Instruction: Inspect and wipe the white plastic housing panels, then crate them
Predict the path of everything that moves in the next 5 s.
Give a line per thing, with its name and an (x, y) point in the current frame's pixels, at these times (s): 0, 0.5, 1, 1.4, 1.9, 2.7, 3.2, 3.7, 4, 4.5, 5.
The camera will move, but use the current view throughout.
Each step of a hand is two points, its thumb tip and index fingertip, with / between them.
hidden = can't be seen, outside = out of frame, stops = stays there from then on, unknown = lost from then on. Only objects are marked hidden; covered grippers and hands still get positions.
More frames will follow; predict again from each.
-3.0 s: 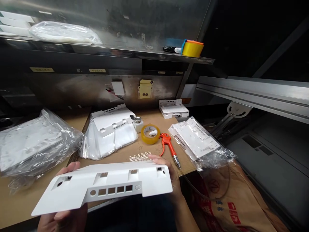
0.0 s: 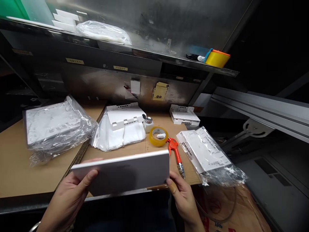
white plastic housing panel: (123, 173) (126, 178) (123, 175) (103, 155) (116, 151) (118, 151) (119, 149) (118, 150) (118, 148) (113, 156) (102, 171)
small white wipe: (160, 136) (160, 136) (160, 136) (155, 128) (149, 119) (131, 145) (137, 140) (131, 150) (147, 126) (167, 137) (139, 156)
left hand: (97, 169)/(98, 160) (103, 181)/(104, 182) (94, 187)/(96, 185) (96, 174)/(94, 168) (112, 166)/(116, 154) (116, 163)/(119, 152) (116, 164)/(120, 153) (115, 164)/(119, 154) (114, 162)/(118, 152) (101, 169)/(103, 164) (105, 179)/(111, 174)
right hand: (168, 180)/(164, 168) (169, 175)/(163, 166) (170, 156)/(166, 149) (156, 133)/(158, 130) (151, 118)/(150, 118) (127, 142)/(125, 142) (130, 142)/(127, 142) (127, 143)/(124, 146) (146, 124)/(144, 126) (168, 134)/(165, 130) (144, 158)/(139, 153)

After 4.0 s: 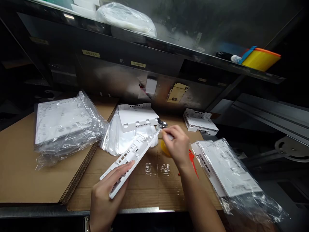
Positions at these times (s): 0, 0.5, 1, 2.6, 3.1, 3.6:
white plastic housing panel: (131, 159) (129, 177) (119, 206) (112, 177) (112, 178) (123, 190)
small white wipe: (167, 135) (203, 164) (171, 202) (189, 176) (192, 171) (186, 157)
left hand: (127, 176)/(132, 166) (115, 194)/(117, 187) (121, 215)/(130, 209) (72, 176)/(92, 148) (77, 186)/(86, 161) (88, 205)/(95, 171)
right hand: (165, 133)/(163, 134) (205, 157)/(198, 150) (179, 196)/(170, 187) (189, 176)/(188, 172) (187, 170)/(183, 165) (184, 153)/(178, 149)

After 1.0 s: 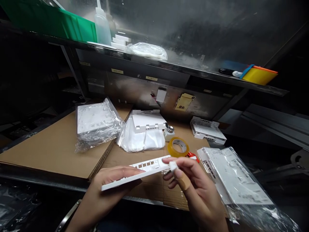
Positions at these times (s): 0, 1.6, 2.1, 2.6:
white plastic housing panel: (138, 173) (128, 162) (126, 168) (133, 179)
small white wipe: (173, 167) (188, 164) (192, 164) (186, 150)
left hand: (138, 181)/(144, 178) (105, 154)/(115, 139) (102, 167)/(107, 151) (109, 183)/(113, 160)
right hand: (179, 171)/(173, 164) (190, 168)/(189, 164) (189, 165)/(185, 161) (186, 149)/(182, 145)

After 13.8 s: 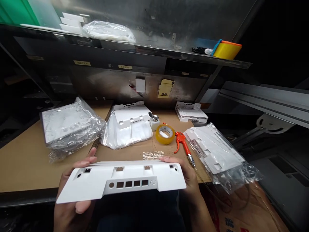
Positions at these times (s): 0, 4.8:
right hand: (169, 171)/(166, 161) (133, 170)/(130, 170)

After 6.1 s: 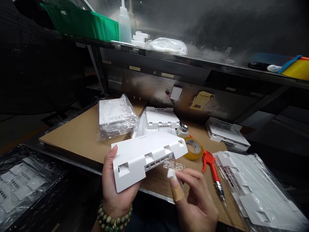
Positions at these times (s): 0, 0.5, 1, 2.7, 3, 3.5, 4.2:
white plastic housing panel: (147, 157) (148, 157) (150, 158) (157, 169) (160, 169) (165, 168) (167, 168)
small white wipe: (172, 175) (142, 176) (130, 186) (207, 169) (207, 169) (214, 177) (215, 178)
left hand: (119, 149)/(125, 143) (126, 150)/(141, 141) (133, 150)/(147, 143) (105, 167)/(131, 149) (140, 161)/(139, 154) (150, 167)/(154, 170) (151, 171)/(154, 171)
right hand: (174, 179)/(174, 174) (146, 181)/(143, 175) (136, 188)/(131, 184) (210, 170)/(203, 163) (214, 172)/(206, 166) (222, 173)/(207, 174) (222, 172)/(206, 176)

